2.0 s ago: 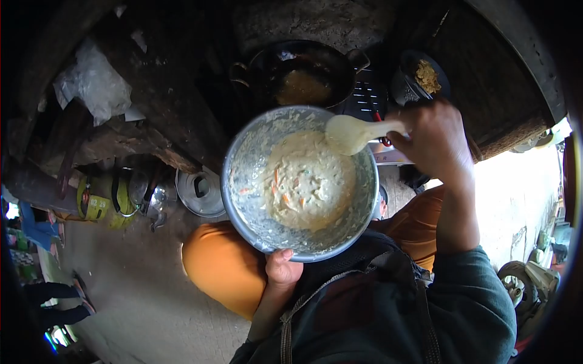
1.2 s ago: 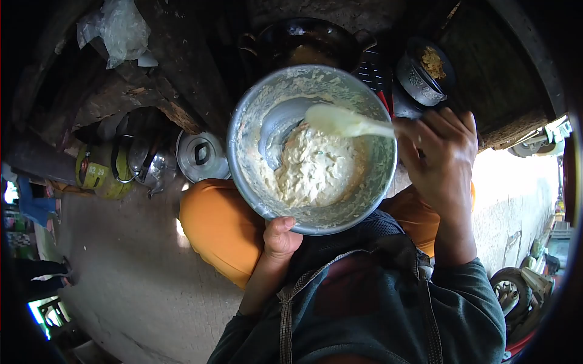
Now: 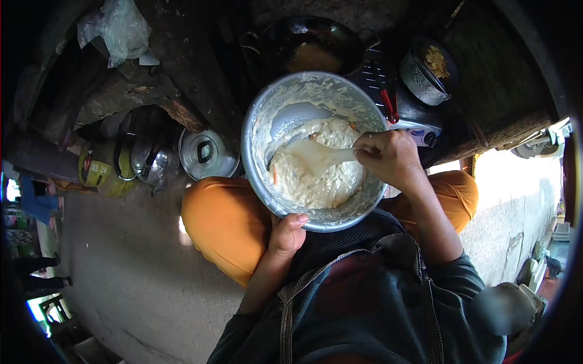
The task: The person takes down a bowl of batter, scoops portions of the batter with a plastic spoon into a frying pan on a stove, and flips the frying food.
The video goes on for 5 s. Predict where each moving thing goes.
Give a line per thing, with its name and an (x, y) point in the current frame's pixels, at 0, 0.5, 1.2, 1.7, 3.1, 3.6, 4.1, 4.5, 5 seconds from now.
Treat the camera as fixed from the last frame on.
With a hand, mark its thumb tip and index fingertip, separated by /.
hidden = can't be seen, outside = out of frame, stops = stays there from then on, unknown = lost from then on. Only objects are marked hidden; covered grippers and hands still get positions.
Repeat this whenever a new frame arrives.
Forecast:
metal bowl of batter: (315, 152) (317, 152) (317, 155) (314, 147) (300, 148) stops
white plastic spoon: (326, 157) (313, 164) (307, 152) (319, 129) (340, 59) (345, 60) (347, 60) (346, 60) (341, 55)
left hand: (299, 218)/(286, 177) (302, 215)/(287, 175) (301, 215)/(288, 178) (295, 210)/(286, 176) (287, 218)/(279, 185) (292, 222)/(284, 189) (287, 224)/(281, 194) (295, 222)/(282, 191) (292, 224)/(282, 192)
right hand: (364, 153)/(362, 147) (350, 164)/(348, 160) (346, 158)/(344, 155) (360, 136)/(355, 133) (360, 56)/(358, 56) (370, 55)/(369, 56) (367, 53)/(363, 51) (364, 51)/(360, 49) (360, 50)/(358, 50)

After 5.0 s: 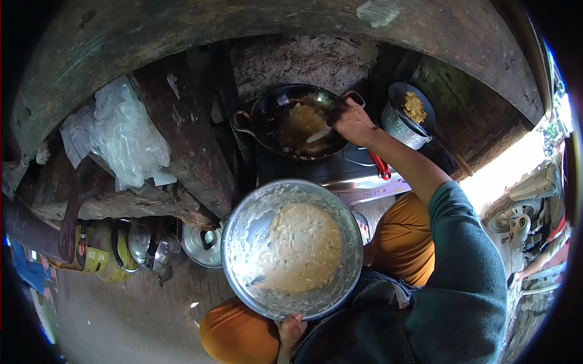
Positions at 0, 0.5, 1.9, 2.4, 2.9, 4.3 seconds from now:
metal bowl of batter: (292, 249) (293, 250) (303, 252) hidden hidden (335, 234)
white plastic spoon: (320, 135) (326, 137) (297, 278) hidden hidden (337, 240)
right hand: (337, 126)/(336, 125) (349, 117)/(349, 117) (343, 274)/(330, 262) unknown

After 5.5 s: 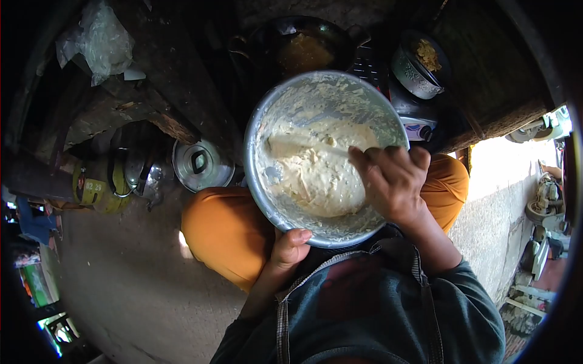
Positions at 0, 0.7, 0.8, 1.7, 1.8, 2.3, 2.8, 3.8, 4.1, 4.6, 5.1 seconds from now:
metal bowl of batter: (326, 159) (330, 152) (327, 154) (329, 153) (329, 152) (328, 152) (330, 149) (326, 153) (325, 152) (309, 153) (305, 154)
white plastic spoon: (305, 147) (350, 147) (352, 141) (340, 155) (331, 155) (317, 146) (320, 153) (313, 151) (331, 129) (316, 42) (295, 47)
left hand: (303, 234)/(294, 190) (313, 226)/(302, 185) (312, 227)/(300, 186) unknown
right hand: (369, 166)/(364, 148) (395, 149)/(398, 148) (399, 147)/(401, 146) (379, 155)/(381, 157) (371, 157)/(372, 158) (360, 151)/(357, 153) (359, 157)/(359, 156) (355, 150)/(353, 154) (375, 130)/(370, 132) (342, 43)/(341, 46) (314, 46)/(313, 45)

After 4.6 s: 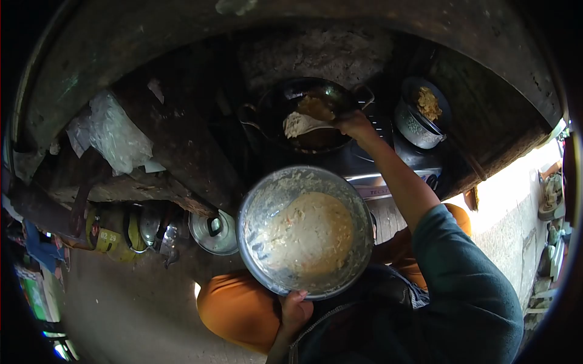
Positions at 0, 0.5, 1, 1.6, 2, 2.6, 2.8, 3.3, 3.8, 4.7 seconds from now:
white plastic spoon: (310, 124) (292, 128) (290, 131) (287, 135) (294, 135) (290, 132) (287, 133) (300, 131) (292, 135) (298, 131)
right hand: (332, 123)/(332, 124) (309, 126)/(308, 124) (307, 132)/(306, 131) (308, 134)/(308, 134) (313, 138)/(312, 137) (309, 132)/(309, 131) (309, 132)/(308, 131) (319, 131)/(318, 130) (314, 133)/(313, 130) (320, 130)/(319, 129)

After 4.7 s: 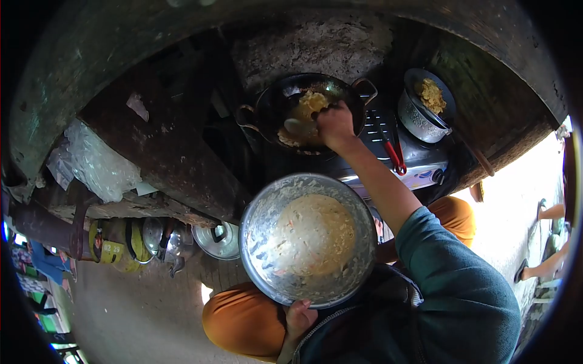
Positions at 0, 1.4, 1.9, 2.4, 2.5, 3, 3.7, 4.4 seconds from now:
metal bowl of batter: (308, 240) (321, 246) (320, 244) (300, 255) (293, 265) (206, 318) (214, 314) (291, 271)
white plastic spoon: (300, 127) (316, 246) (345, 266) (348, 247) (353, 229) (219, 255) (236, 253) (350, 242)
left hand: (300, 303)/(295, 274) (305, 312)/(297, 275) (305, 317)/(299, 276) (287, 330)/(277, 289) (279, 339)/(267, 298) outside/(200, 360) outside/(204, 357) (278, 347)/(265, 305)
right hand: (324, 125)/(323, 124) (365, 245)/(357, 235) (401, 247)/(390, 243) (385, 237)/(378, 223) (390, 187)/(385, 171) (322, 199)/(332, 194) (324, 193)/(324, 198) (380, 211)/(366, 181)

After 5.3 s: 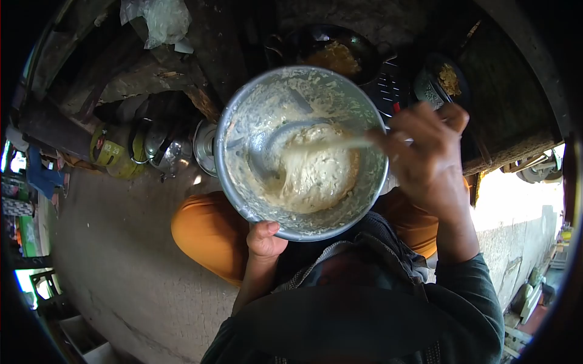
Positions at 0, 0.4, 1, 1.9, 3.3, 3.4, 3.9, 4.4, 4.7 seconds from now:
white plastic spoon: (323, 146) (301, 168) (324, 174) (328, 152) (317, 163) (323, 157) (307, 171) (307, 150) (309, 149)
left hand: (269, 227)/(269, 183) (274, 225)/(269, 181) (275, 221)/(269, 179) (278, 222)/(275, 177) (289, 219)/(281, 180) (287, 219)/(280, 180) (295, 213)/(283, 177) (288, 214)/(283, 181) (286, 212)/(282, 178)
right hand: (392, 147)/(382, 139) (360, 163)/(349, 156) (375, 172)/(369, 164) (393, 161)/(393, 156) (357, 156)/(357, 154) (363, 152)/(363, 149) (347, 169)/(346, 166) (343, 150)/(343, 149) (345, 143)/(343, 143)

